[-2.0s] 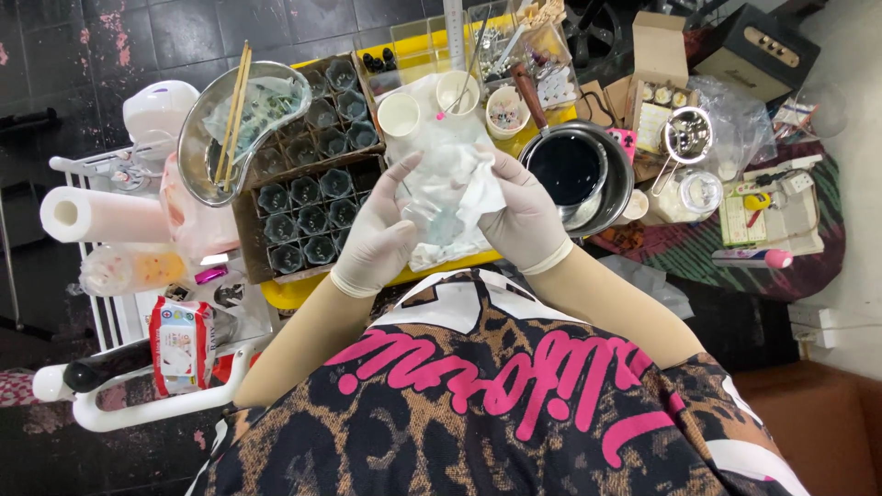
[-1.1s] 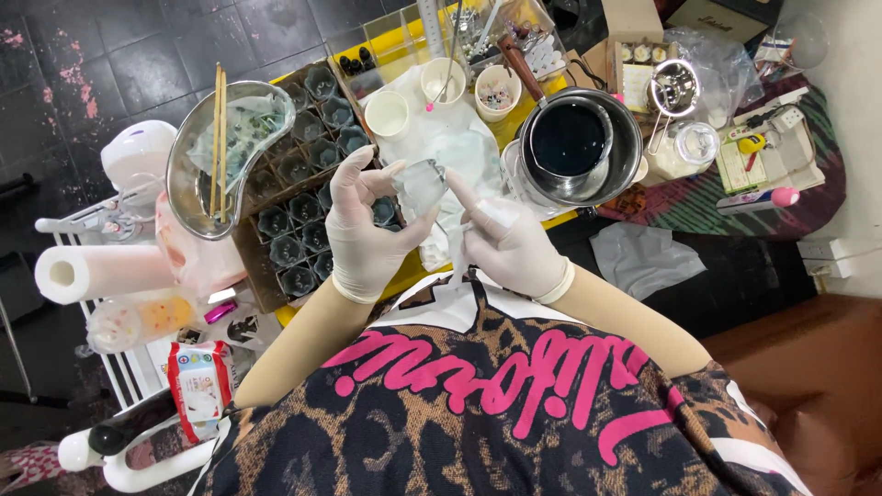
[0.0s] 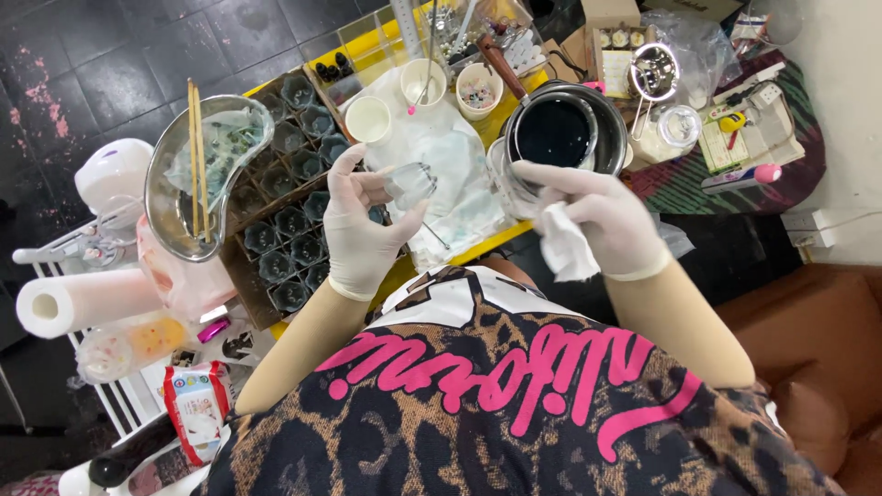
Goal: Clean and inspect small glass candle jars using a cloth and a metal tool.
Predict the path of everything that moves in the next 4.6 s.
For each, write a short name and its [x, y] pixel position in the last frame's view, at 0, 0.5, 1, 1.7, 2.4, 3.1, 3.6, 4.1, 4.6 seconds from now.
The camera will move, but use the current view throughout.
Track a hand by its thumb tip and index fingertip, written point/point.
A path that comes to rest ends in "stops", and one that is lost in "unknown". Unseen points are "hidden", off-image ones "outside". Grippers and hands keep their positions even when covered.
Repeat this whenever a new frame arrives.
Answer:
small faceted glass jar: [411, 185] [415, 192] [409, 190] [420, 213] [415, 231] [412, 236] [389, 219] [390, 224] [403, 212]
white wiping cloth: [565, 244] [616, 186] [619, 188] [498, 209] [431, 230] [423, 212] [443, 206] [410, 225] [445, 195]
left hand: [425, 206]/[366, 149] [426, 210]/[376, 153] [420, 209]/[371, 152] [418, 235]/[380, 163] [425, 259]/[366, 179] [426, 266]/[358, 178] [353, 217]/[394, 185] [377, 219]/[374, 173] [410, 236]/[343, 166]
right hand: [569, 216]/[522, 176] [614, 192]/[592, 152] [625, 196]/[596, 157] [511, 206]/[487, 141] [423, 211]/[399, 198] [418, 191]/[395, 186] [442, 188]/[426, 172] [411, 209]/[401, 193] [447, 149]/[406, 152]

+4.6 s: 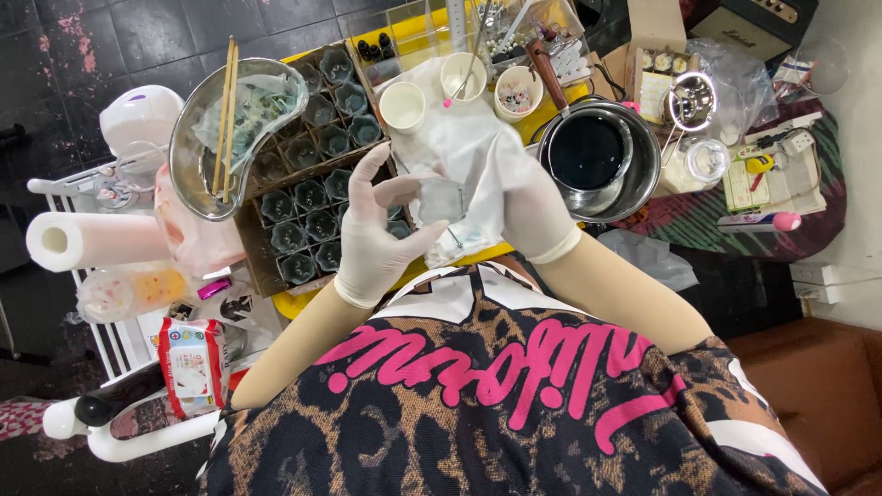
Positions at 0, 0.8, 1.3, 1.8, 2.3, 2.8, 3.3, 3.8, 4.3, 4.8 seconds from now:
small faceted glass jar: [438, 201] [450, 222] [443, 227] [449, 223] [446, 223] [445, 221] [436, 210] [445, 198] [466, 187] [621, 201]
white wiping cloth: [485, 190] [477, 181] [470, 198] [470, 193] [451, 202] [461, 211] [450, 216] [458, 215] [467, 207] [594, 198]
left hand: [441, 226]/[388, 147] [461, 254]/[414, 163] [451, 261]/[406, 165] [448, 257]/[409, 166] [466, 253]/[448, 195] [463, 242]/[422, 176] [463, 226]/[406, 159] [469, 221]/[411, 158] [473, 229]/[409, 149] [407, 177]/[456, 120]
right hand: [497, 145]/[453, 142] [468, 159]/[423, 168] [455, 200]/[430, 188] [464, 182]/[435, 172] [443, 214]/[431, 186] [461, 182]/[431, 197] [473, 175]/[423, 175] [489, 167]/[442, 168] [508, 160]/[455, 153] [674, 175]/[608, 155]

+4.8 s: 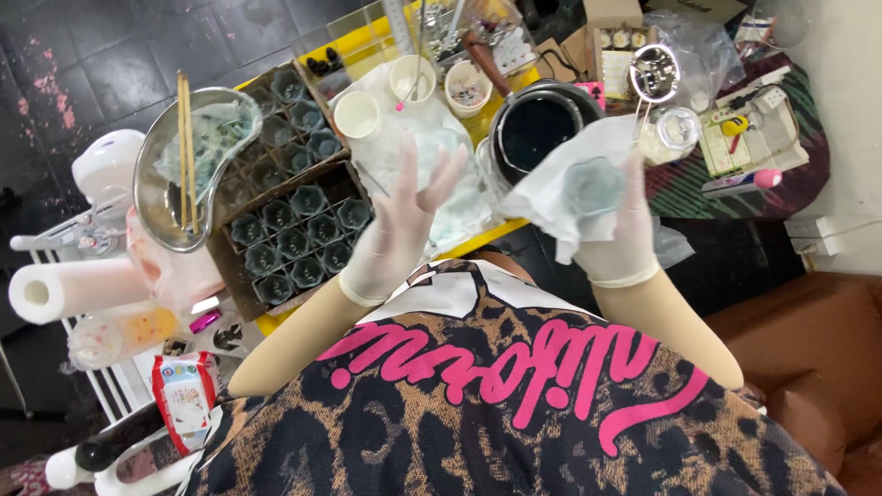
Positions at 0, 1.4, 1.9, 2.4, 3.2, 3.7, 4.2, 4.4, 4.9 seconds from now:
small faceted glass jar: [594, 186] [645, 151] [639, 148] [634, 148] [619, 154] [606, 162] stops
white wiping cloth: [568, 186] [621, 154] [613, 152] [609, 150] [595, 159] [584, 168] stops
left hand: [375, 196]/[418, 130] [478, 208]/[445, 136] [484, 215]/[448, 137] [490, 231]/[472, 149] [333, 166]/[400, 111] [474, 227]/[448, 144] [489, 257]/[486, 182] [486, 248]/[485, 187] [427, 195]/[427, 140]
right hand: [641, 153]/[575, 142] [703, 118]/[640, 108] [697, 115]/[633, 105] [691, 116]/[626, 106] [666, 119]/[610, 113] [646, 127]/[594, 124] stops

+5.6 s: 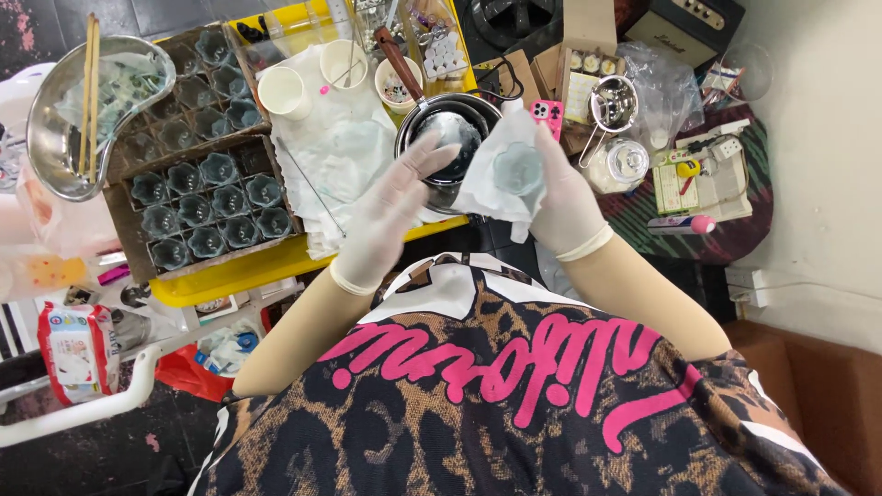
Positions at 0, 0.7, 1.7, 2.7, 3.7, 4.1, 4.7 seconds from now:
small faceted glass jar: [518, 169] [495, 167] [432, 196] hidden [409, 207] [333, 165] [312, 152]
white wiping cloth: [496, 172] [478, 174] [473, 171] [420, 224] [422, 203] [439, 174] [493, 178]
left hand: [411, 176]/[433, 133] [284, 144]/[376, 90] [453, 222]/[437, 178] [423, 232]/[435, 218] [436, 229]/[414, 189] [366, 172]/[325, 137] [340, 157]/[296, 144]
right hand: [535, 149]/[509, 123] [519, 126]/[476, 124] [482, 156]/[464, 160] [430, 256]/[414, 241] [437, 174]/[403, 187] [458, 167]/[443, 163] [520, 177]/[505, 159]

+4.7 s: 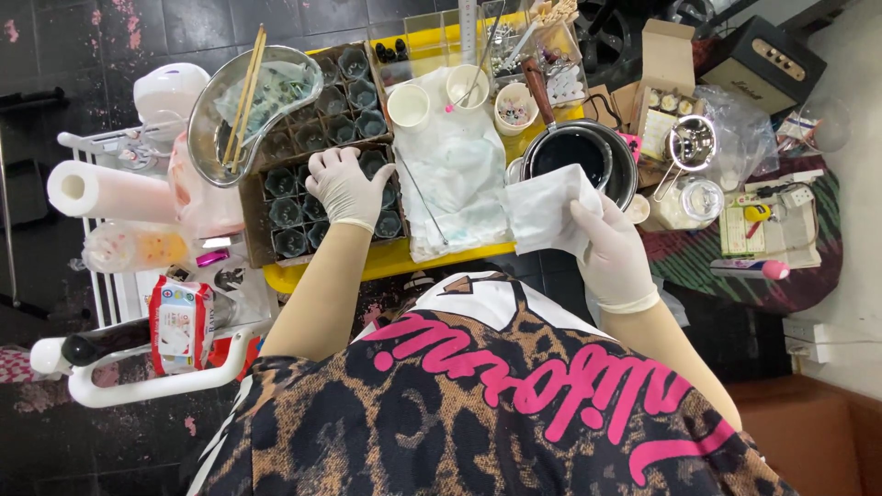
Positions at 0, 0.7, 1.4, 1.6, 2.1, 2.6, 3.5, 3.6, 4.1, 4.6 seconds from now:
small faceted glass jar: [386, 194] [366, 189] [402, 194] [430, 208] [516, 210] [475, 198] [462, 225] [486, 228] [470, 228] [502, 237]
white wiping cloth: [549, 209] [527, 221] [512, 219] [503, 226] [542, 206] [485, 188] [467, 205] [476, 222] [481, 207] [499, 217]
left hand: [395, 171]/[356, 154] [375, 197]/[350, 187] [387, 198]/[405, 179] [402, 200]/[432, 179] [481, 222]/[490, 181] [438, 176]/[455, 165] [478, 233]/[428, 170] [480, 237]/[431, 170] [469, 233]/[457, 190] [501, 255]/[491, 177]
right hand: [576, 211]/[562, 192] [556, 216]/[536, 198] [540, 218]/[523, 200] [528, 224]/[508, 209] [560, 206]/[541, 181] [508, 234]/[483, 189] [464, 219]/[451, 185] [486, 182]/[453, 182] [492, 235]/[485, 204] [506, 218]/[490, 181]

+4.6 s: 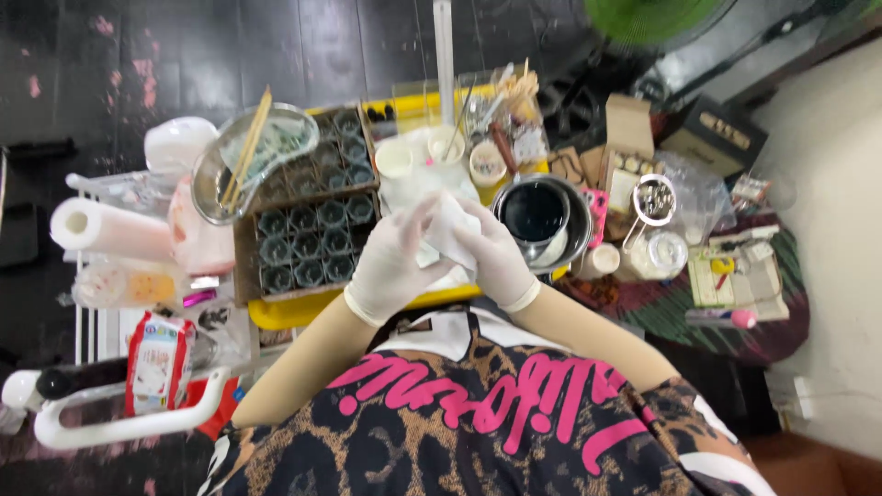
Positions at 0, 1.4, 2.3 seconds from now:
small faceted glass jar: [436, 231] [497, 222] [470, 216]
white wiping cloth: [452, 227] [506, 201] [477, 191]
left hand: [455, 263]/[438, 188] [515, 248]/[479, 168] [488, 232]/[427, 167]
right hand: [458, 227]/[443, 196] [520, 192]/[501, 198] [482, 176]/[464, 190]

